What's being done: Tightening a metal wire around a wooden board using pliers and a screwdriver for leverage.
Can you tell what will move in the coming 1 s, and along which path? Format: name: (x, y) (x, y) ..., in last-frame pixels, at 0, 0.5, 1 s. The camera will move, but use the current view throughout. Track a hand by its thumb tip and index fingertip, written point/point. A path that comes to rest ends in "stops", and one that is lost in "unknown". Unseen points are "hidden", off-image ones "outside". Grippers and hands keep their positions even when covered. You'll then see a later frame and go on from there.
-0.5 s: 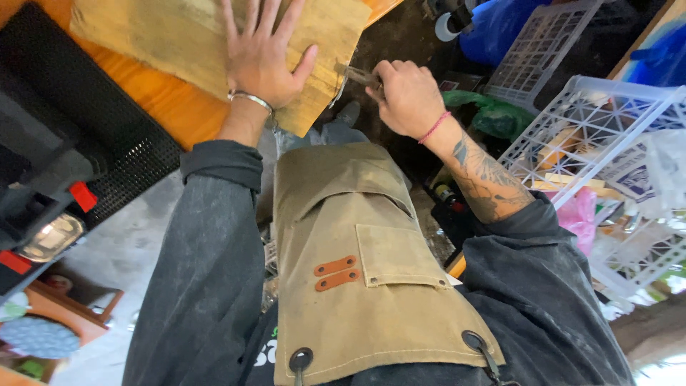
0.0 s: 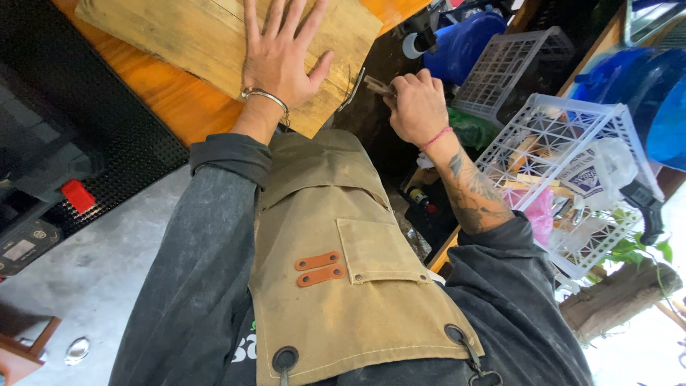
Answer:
rusty metal pliers: (382, 88) (373, 107) (359, 120)
right hand: (387, 98)/(396, 90) (386, 122)/(389, 111) (360, 127)/(373, 128)

